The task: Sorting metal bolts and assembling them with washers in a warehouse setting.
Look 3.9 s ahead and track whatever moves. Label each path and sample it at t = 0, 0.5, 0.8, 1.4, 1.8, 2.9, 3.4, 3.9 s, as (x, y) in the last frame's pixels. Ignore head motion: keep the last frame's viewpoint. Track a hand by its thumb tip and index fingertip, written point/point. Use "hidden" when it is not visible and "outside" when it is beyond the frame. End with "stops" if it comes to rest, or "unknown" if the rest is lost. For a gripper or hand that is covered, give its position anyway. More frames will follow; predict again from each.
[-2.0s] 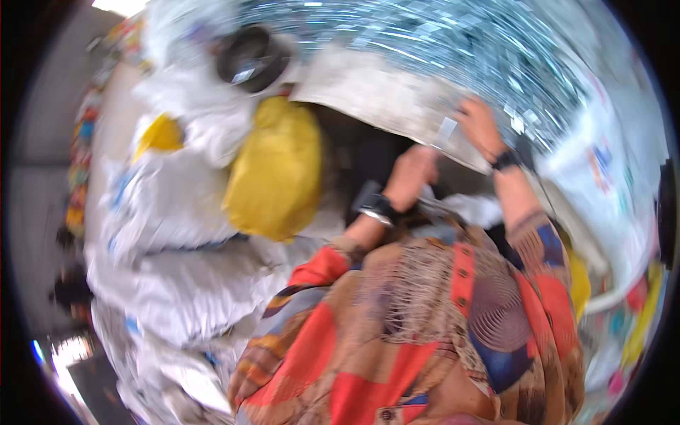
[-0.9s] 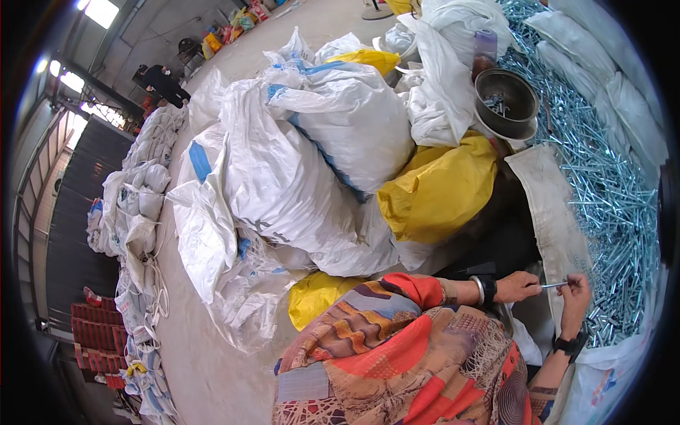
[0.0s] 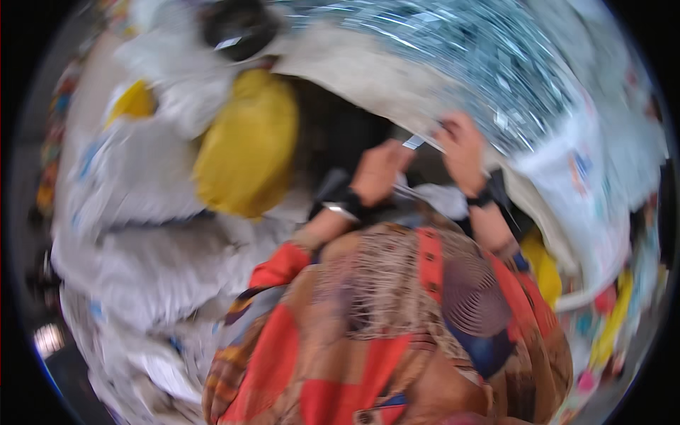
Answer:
long silver bolt: (415, 140) (443, 147) (443, 146) (438, 136) (426, 119) (438, 124) (450, 142) (465, 110)
left hand: (408, 152)/(405, 155) (429, 161)/(420, 165) (432, 158)/(421, 160) (423, 138)/(423, 141) (411, 128)/(411, 125) (418, 133)/(418, 135) (431, 154)/(431, 131) (458, 106)/(459, 90)
right hand: (439, 131)/(441, 123) (465, 143)/(467, 138) (463, 139)/(467, 134) (455, 136)/(452, 137) (481, 94)/(479, 90) (458, 117)/(456, 110) (441, 146)/(437, 140) (460, 118)/(462, 108)

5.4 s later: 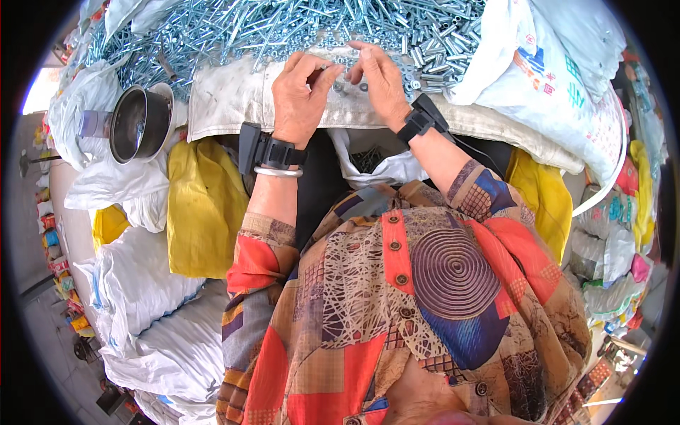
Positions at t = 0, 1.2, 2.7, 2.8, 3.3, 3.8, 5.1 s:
long silver bolt: (348, 70) (356, 124) hidden hidden hidden hidden hidden
left hand: (339, 69)/(331, 69) (354, 112)/(351, 113) (264, 63)/(258, 43) (262, 61)/(254, 40) (259, 58)/(256, 23) (262, 67)/(246, 41) (211, 194)/(204, 189)
right hand: (356, 59)/(345, 45) (355, 130)/(359, 125) (450, 109)/(450, 104) (449, 111)/(450, 105) (449, 118)/(449, 111) (455, 113)/(454, 107) (447, 102)/(446, 96)

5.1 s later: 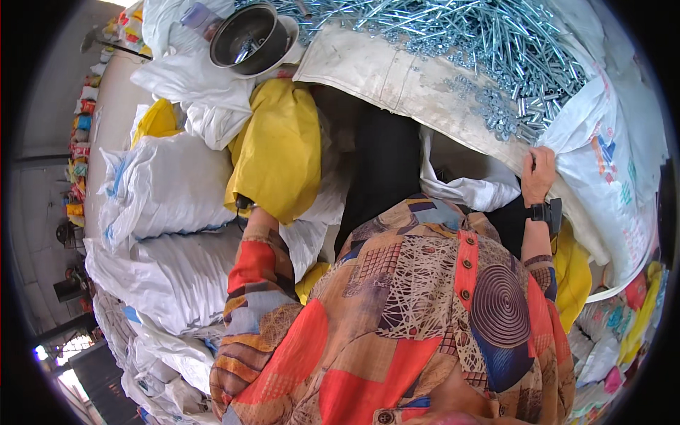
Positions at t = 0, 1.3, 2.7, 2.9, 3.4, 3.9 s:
handful of small metal nuts: hidden hidden hidden hidden (285, 264) (371, 148)
left hand: (283, 144)/(276, 137) (284, 104)/(280, 103) (256, 141)/(260, 141) (239, 177)/(245, 177) (290, 236)/(295, 246) (405, 119)/(403, 131)

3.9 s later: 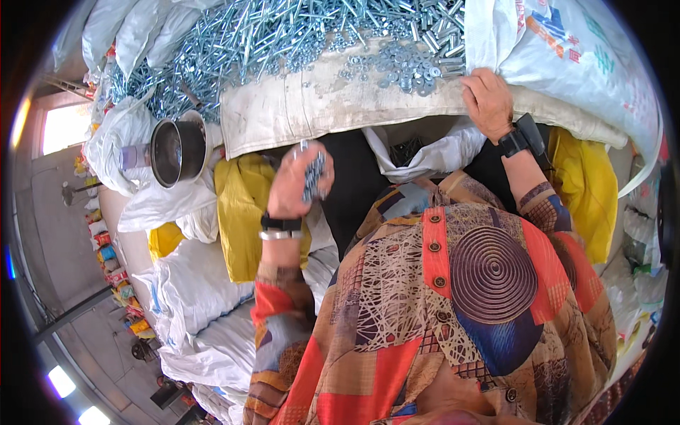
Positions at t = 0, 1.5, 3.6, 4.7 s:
handful of small metal nuts: (313, 176) (339, 81) (332, 76) (332, 76)
bunch of long silver bolts: hidden hidden (262, 43) (262, 65)
left hand: (310, 148)/(318, 156) (365, 66)/(351, 51) (287, 56)/(276, 40) (269, 75)/(260, 63)

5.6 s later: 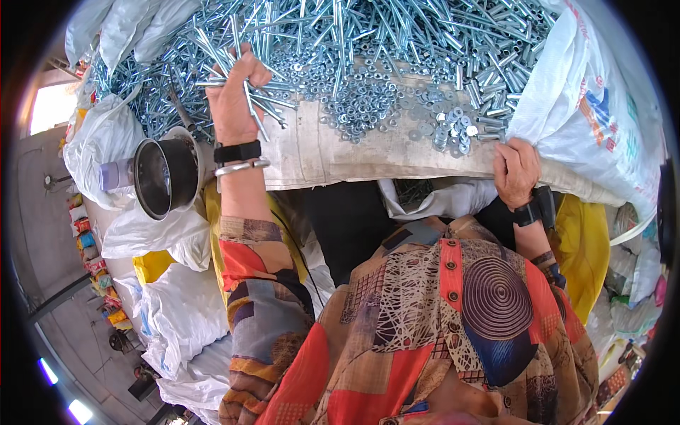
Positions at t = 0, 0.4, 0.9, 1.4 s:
bunch of long silver bolts: (242, 76) (259, 86) (253, 107) (264, 110)
left hand: (250, 57)/(247, 47) (283, 71)/(277, 69) (278, 85)/(279, 89) (294, 90)/(294, 93)

